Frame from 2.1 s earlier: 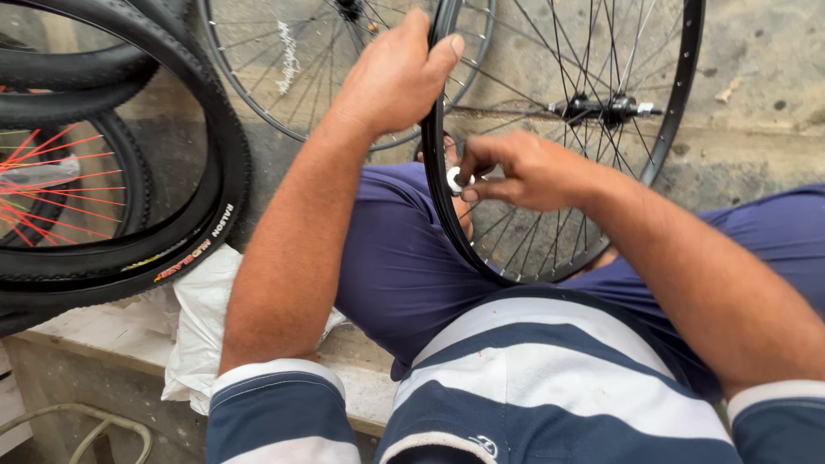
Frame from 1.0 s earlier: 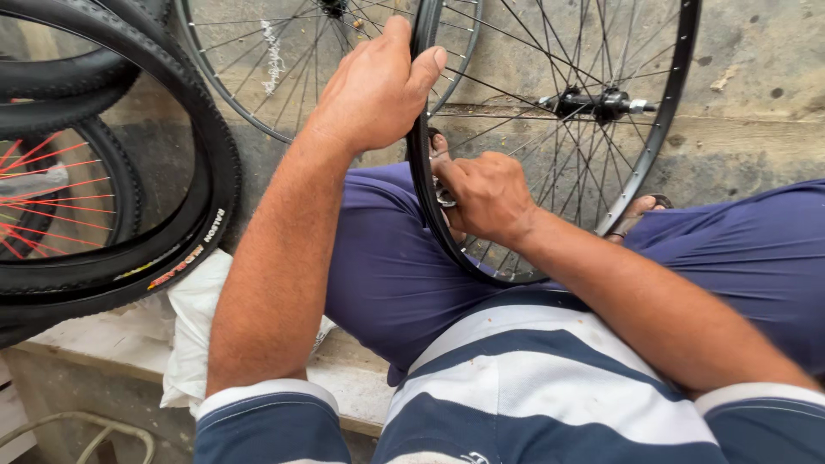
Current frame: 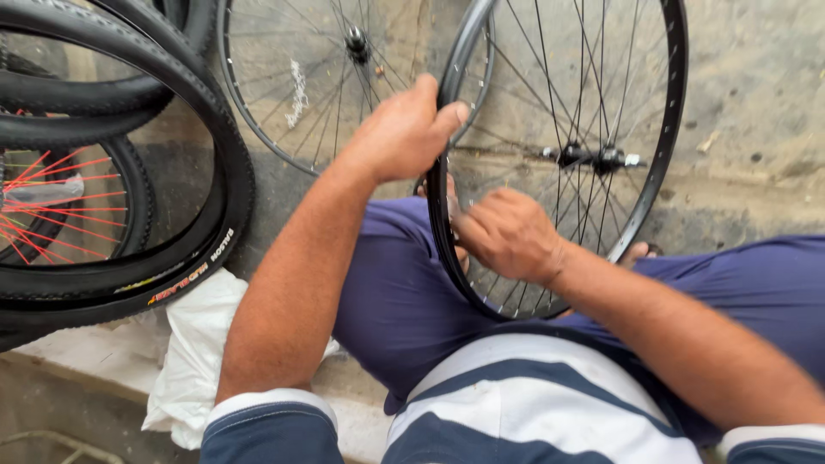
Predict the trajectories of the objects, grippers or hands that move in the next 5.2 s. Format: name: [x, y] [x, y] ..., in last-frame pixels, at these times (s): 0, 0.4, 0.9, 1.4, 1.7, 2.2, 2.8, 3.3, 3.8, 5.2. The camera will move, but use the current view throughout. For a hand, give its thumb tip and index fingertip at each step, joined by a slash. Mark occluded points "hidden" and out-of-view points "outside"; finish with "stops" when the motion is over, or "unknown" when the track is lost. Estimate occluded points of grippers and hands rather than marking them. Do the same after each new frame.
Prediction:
small round silver spoke wrench: [455, 232] [457, 233] [449, 219] [474, 263] [496, 216] [447, 226] [454, 227] [449, 225] [457, 229] [457, 224]
left hand: [464, 106]/[431, 107] [470, 105]/[433, 104] [456, 107]/[423, 108] [465, 74]/[449, 73] [451, 83]/[436, 96] [457, 87]/[439, 63] [460, 81]/[439, 64] [462, 82]/[439, 62] [459, 84]/[436, 65] [459, 98]/[429, 117]
right hand: [453, 232]/[459, 214] [456, 226]/[449, 199] [453, 232]/[457, 219] [481, 278]/[482, 265] [497, 233]/[497, 217] [456, 223]/[451, 215] [454, 243]/[456, 223] [461, 225]/[463, 207] [455, 254]/[441, 227] [462, 235]/[452, 203]

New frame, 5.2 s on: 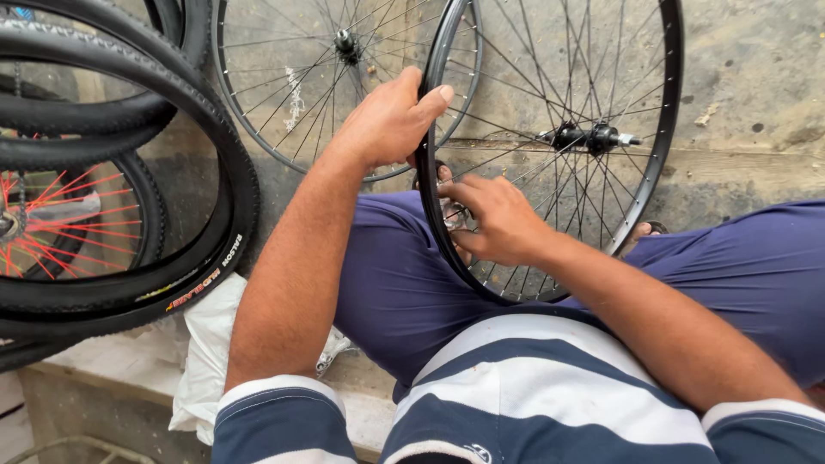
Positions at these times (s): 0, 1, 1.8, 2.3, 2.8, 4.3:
small round silver spoke wrench: [455, 215] [458, 217] [459, 219] [458, 214] [486, 245] [460, 218]
left hand: [447, 90]/[419, 111] [452, 89]/[421, 107] [456, 90]/[425, 105] [451, 90]/[419, 106] [466, 102]/[440, 75] [453, 87]/[424, 105]
right hand: [461, 226]/[449, 195] [464, 225]/[455, 200] [457, 225]/[452, 201] [458, 233]/[449, 204] [491, 257]/[491, 245] [459, 233]/[462, 203]

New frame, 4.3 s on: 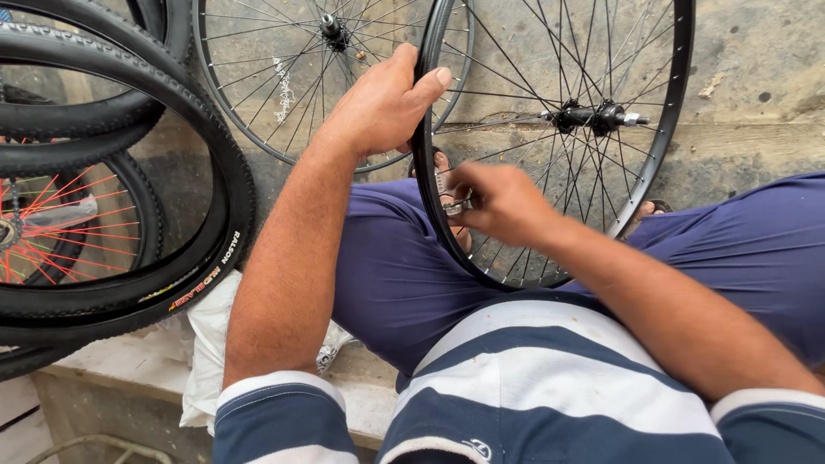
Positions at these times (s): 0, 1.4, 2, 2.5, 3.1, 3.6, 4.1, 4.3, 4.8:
small round silver spoke wrench: [458, 205] [460, 209] [456, 207] [453, 212] [459, 213] [456, 208] [457, 212] [458, 207] [481, 226]
left hand: [444, 69]/[415, 89] [450, 74]/[419, 86] [449, 75]/[417, 89] [448, 79]/[416, 91] [451, 75]/[416, 87] [451, 74]/[421, 86] [450, 77]/[418, 89] [459, 51]/[435, 65] [439, 93]/[415, 92]
right hand: [458, 220]/[459, 190] [464, 220]/[455, 184] [461, 225]/[456, 203] [454, 214]/[454, 192] [457, 232]/[448, 203] [469, 233]/[470, 206] [459, 221]/[437, 203] [461, 223]/[449, 192] [482, 236]/[477, 219]

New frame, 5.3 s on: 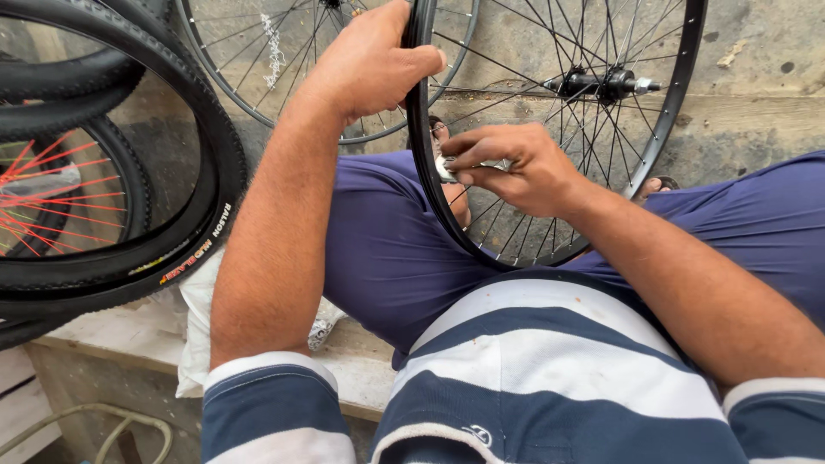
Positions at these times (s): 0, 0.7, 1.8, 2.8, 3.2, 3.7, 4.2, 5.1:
small round silver spoke wrench: [447, 166] [452, 167] [451, 168] [454, 173] [455, 169] [471, 206] [506, 160] [454, 178]
left hand: [434, 60]/[411, 53] [439, 62]/[409, 59] [437, 62]/[407, 59] [453, 47]/[418, 55] [454, 26]/[420, 57] [452, 34]/outside [427, 67]/[411, 20] [451, 30]/[414, 60]
right hand: [451, 178]/[447, 166] [444, 194]/[442, 164] [444, 195]/[431, 159] [454, 180]/[454, 156] [464, 184]/[475, 160] [479, 232]/[478, 211] [504, 183]/[507, 159] [456, 181]/[448, 158]

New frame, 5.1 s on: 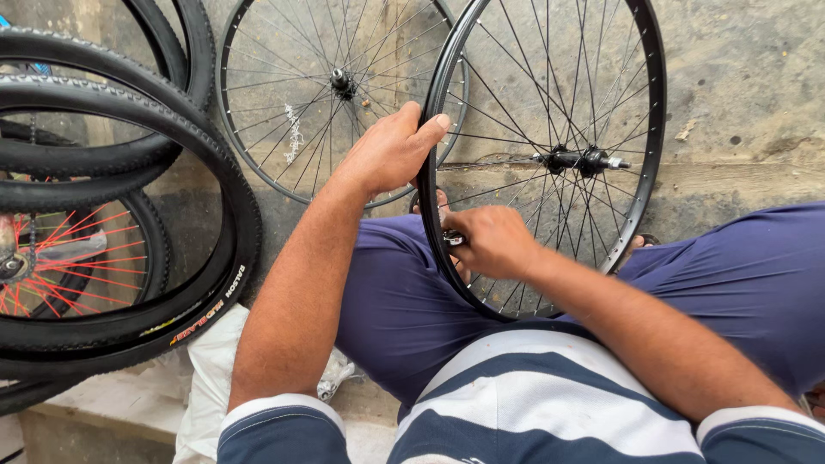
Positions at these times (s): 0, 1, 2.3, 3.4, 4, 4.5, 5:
small round silver spoke wrench: [452, 238] [455, 243] [460, 244] [462, 257] [485, 220] [453, 230] [452, 229]
left hand: [445, 116]/[414, 139] [447, 116]/[418, 130] [455, 122]/[422, 128] [454, 100]/[432, 82] [430, 143]/[420, 129] [434, 142]/[410, 133] [444, 108]/[415, 133]
right hand: [454, 241]/[446, 221] [459, 259]/[443, 237] [464, 267]/[448, 236] [467, 281]/[465, 264] [485, 244]/[488, 227] [461, 239]/[457, 226] [463, 242]/[467, 228]

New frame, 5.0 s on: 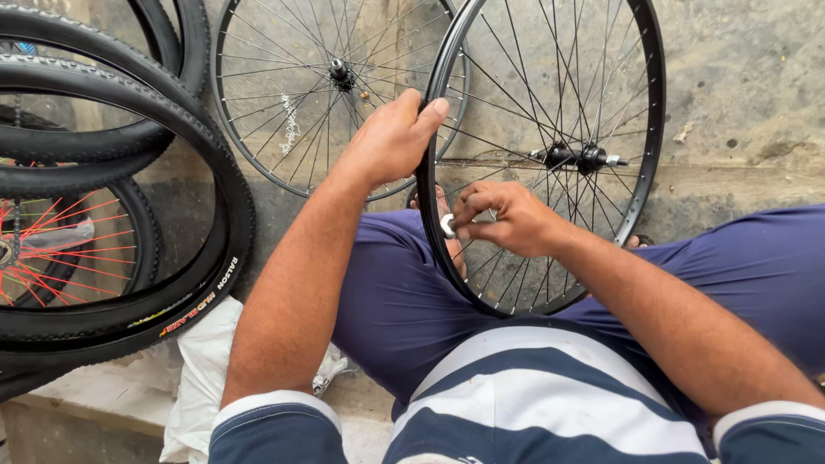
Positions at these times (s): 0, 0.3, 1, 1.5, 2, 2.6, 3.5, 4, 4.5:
small round silver spoke wrench: [450, 226] [452, 230] [453, 235] [456, 233] [459, 232] [460, 230] [488, 223] [449, 217] [445, 213]
left hand: [445, 102]/[415, 127] [449, 99]/[418, 117] [454, 99]/[428, 88] [460, 102]/[429, 112] [458, 100]/[429, 115] [461, 106]/[430, 120] [431, 130]/[424, 111] [441, 118]/[415, 124] [436, 104]/[409, 134]
right hand: [461, 238]/[465, 224] [453, 229]/[448, 205] [449, 235]/[440, 207] [455, 245]/[450, 224] [457, 245]/[462, 222] [469, 247]/[458, 224] [487, 244]/[492, 224] [445, 212]/[438, 199] [454, 209]/[441, 207]

